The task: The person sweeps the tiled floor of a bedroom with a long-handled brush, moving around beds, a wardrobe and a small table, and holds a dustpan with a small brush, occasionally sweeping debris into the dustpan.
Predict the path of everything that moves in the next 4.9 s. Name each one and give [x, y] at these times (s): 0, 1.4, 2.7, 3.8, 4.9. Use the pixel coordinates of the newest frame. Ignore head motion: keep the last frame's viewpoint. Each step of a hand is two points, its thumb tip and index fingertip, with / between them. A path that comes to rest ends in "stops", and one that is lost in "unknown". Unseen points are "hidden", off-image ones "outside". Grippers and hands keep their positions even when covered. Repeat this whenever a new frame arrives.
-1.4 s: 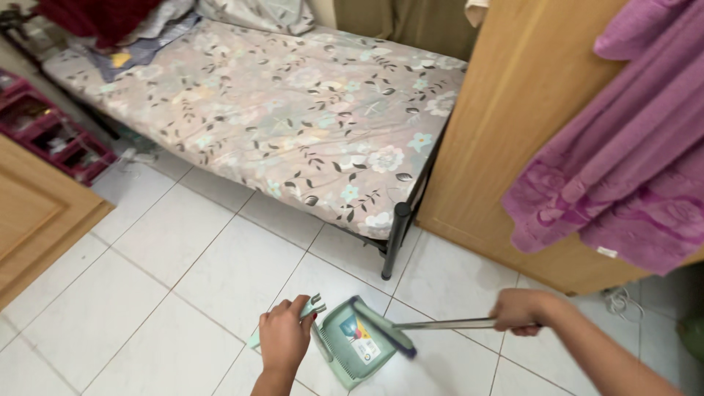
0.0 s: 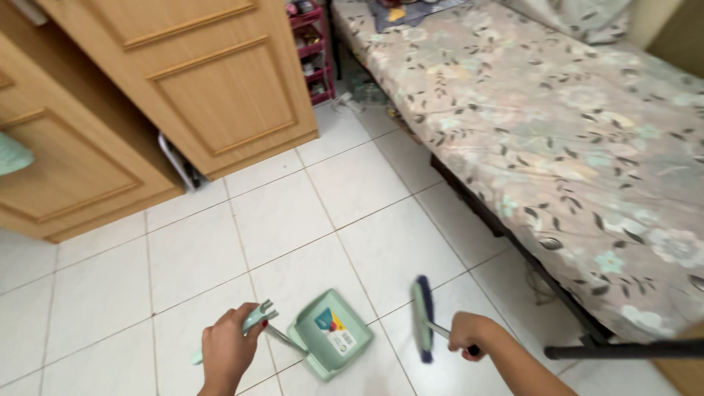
green long-handled dustpan: [329, 334] [268, 302] [120, 267] [144, 251] [126, 222]
long-handled green and blue brush: [427, 322] [277, 278] [265, 189] [206, 170] [177, 201]
left hand: [262, 320]/[256, 309] [206, 297]/[200, 289] [50, 298]/[37, 294] [49, 291]/[37, 287] [58, 239]/[50, 235]
right hand: [452, 349]/[458, 348] [350, 261]/[351, 264] [278, 202]/[275, 201] [249, 169]/[252, 174] [218, 196]/[221, 201]

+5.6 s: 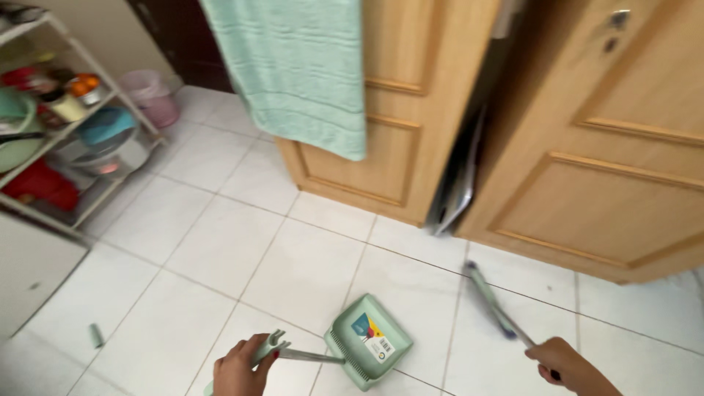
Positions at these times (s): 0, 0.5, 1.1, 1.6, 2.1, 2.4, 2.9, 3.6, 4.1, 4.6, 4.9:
green long-handled dustpan: [367, 342] [266, 361] [243, 361] [223, 312] [193, 284] [178, 280] [154, 256] [152, 256] [163, 241] [147, 216] [144, 205]
long-handled green and blue brush: [497, 310] [402, 281] [276, 327] [336, 225] [266, 226] [218, 267] [262, 203] [216, 232] [204, 170] [239, 138] [190, 175]
left hand: [275, 352]/[269, 335] [189, 377]/[181, 367] [168, 363]/[160, 354] [132, 342]/[120, 335] [113, 312]/[102, 305] [101, 295]/[92, 287] [84, 273]/[76, 264] [83, 258]/[76, 250] [64, 260]/[59, 253] [55, 239]/[47, 234] [76, 217]/[67, 209]
right hand: [526, 352]/[542, 362] [416, 319]/[419, 323] [356, 333]/[354, 324] [357, 244]/[359, 246] [300, 242]/[301, 248] [276, 250]/[279, 254] [300, 223]/[307, 230] [254, 249]/[257, 250] [259, 173]/[260, 176] [244, 157]/[246, 155] [210, 194]/[212, 194]

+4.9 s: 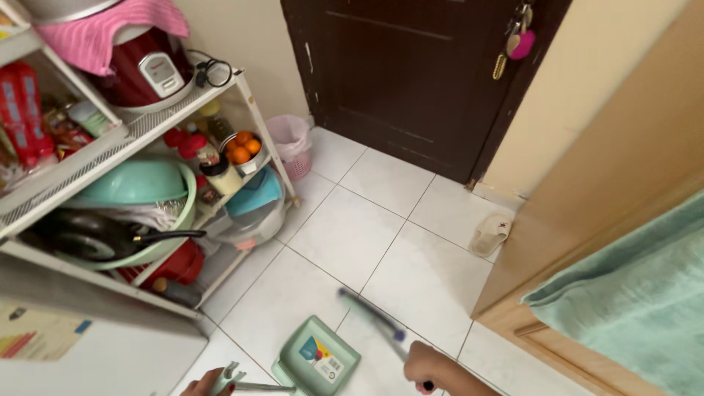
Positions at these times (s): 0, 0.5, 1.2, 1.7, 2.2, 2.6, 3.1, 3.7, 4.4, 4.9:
green long-handled dustpan: [316, 358] [320, 337] [349, 241] [348, 216] [347, 210] [336, 229] [313, 285] [290, 357] [280, 392] outside
long-handled green and blue brush: [381, 324] [358, 293] [462, 168] [392, 173] [358, 191] [412, 153] [372, 180] [305, 314] [315, 235] [255, 275]
left hand: [237, 375]/[226, 356] [248, 330]/[241, 315] [284, 238]/[278, 229] [289, 223]/[279, 212] [291, 222]/[281, 214] [275, 261]/[262, 253] [248, 339]/[230, 333] outside outside outside
right hand: [414, 372]/[418, 373] [431, 324]/[424, 308] [469, 191]/[476, 198] [421, 207]/[421, 211] [435, 192]/[427, 192] [428, 179]/[433, 184] [389, 214]/[392, 219] [374, 297]/[371, 300] [357, 242]/[361, 245] [294, 281]/[300, 282]

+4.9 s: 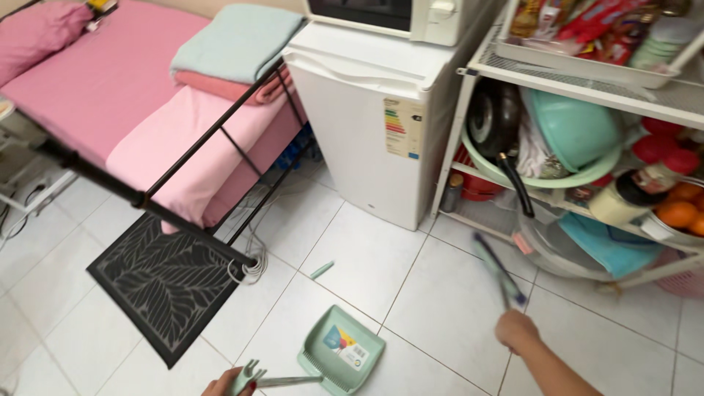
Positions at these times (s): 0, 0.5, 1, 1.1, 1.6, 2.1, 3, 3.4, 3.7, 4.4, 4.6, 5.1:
green long-handled dustpan: [341, 351] [325, 365] [320, 369] [316, 373] outside outside outside outside outside outside outside outside
long-handled green and blue brush: [499, 275] [368, 314] [387, 291] [405, 278] [366, 320] outside [185, 321] [151, 360] outside outside outside outside
left hand: [259, 378]/[247, 361] outside outside outside outside outside outside outside outside outside outside outside
right hand: [505, 325]/[505, 332] [435, 339]/[433, 339] [465, 295]/[469, 298] [471, 295]/[476, 299] [401, 325]/[397, 319] outside [224, 317]/[224, 322] [195, 374]/[199, 375] outside outside [144, 389]/[153, 389] outside

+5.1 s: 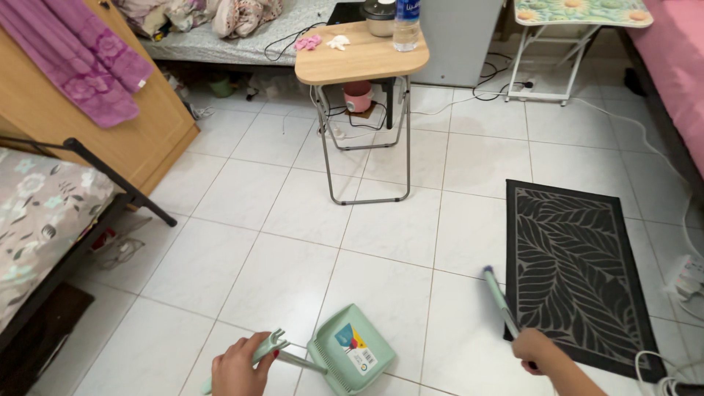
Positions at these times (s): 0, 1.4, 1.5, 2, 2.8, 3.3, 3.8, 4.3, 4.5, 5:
green long-handled dustpan: [351, 350] [311, 293] [314, 282] [321, 251] [328, 229] [416, 207] [477, 175] [488, 129] [493, 106] [515, 80]
long-handled green and blue brush: [502, 305] [457, 268] [470, 266] [415, 216] [383, 200] [511, 196] [550, 172] [556, 119] [569, 110] [616, 104]
left hand: [272, 355]/[268, 335] [246, 272]/[245, 256] [249, 264]/[248, 249] [253, 244]/[253, 231] [298, 203]/[304, 191] [376, 168]/[379, 157] [428, 138]/[428, 126] [452, 103]/[452, 92] [462, 85]/[461, 75] [483, 67]/[480, 59]
right hand: [515, 350]/[512, 353] [462, 304]/[462, 304] [463, 294]/[463, 294] [431, 254]/[430, 258] [443, 230]/[444, 226] [556, 233]/[553, 240] [589, 205]/[586, 210] [592, 151]/[587, 154] [600, 133]/[597, 138] [622, 122]/[624, 125]

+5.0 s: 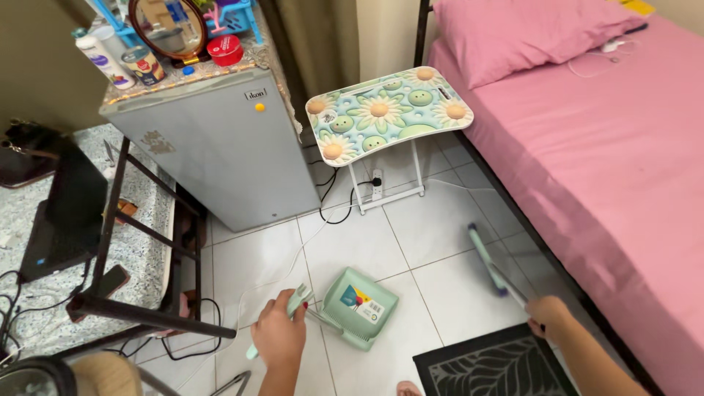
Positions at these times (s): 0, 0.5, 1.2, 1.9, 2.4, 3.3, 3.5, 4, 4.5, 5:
green long-handled dustpan: [357, 308] [338, 301] [332, 306] outside outside outside outside outside outside outside
long-handled green and blue brush: [494, 267] [453, 233] [352, 292] [436, 303] [347, 395] outside outside outside outside outside
left hand: [301, 309]/[291, 293] [280, 320]/[269, 309] [277, 317]/[265, 306] outside outside outside outside unknown
right hand: [516, 302]/[521, 307] [468, 264]/[467, 271] [437, 280]/[429, 269] [471, 354]/[479, 366] outside outside outside outside outside outside

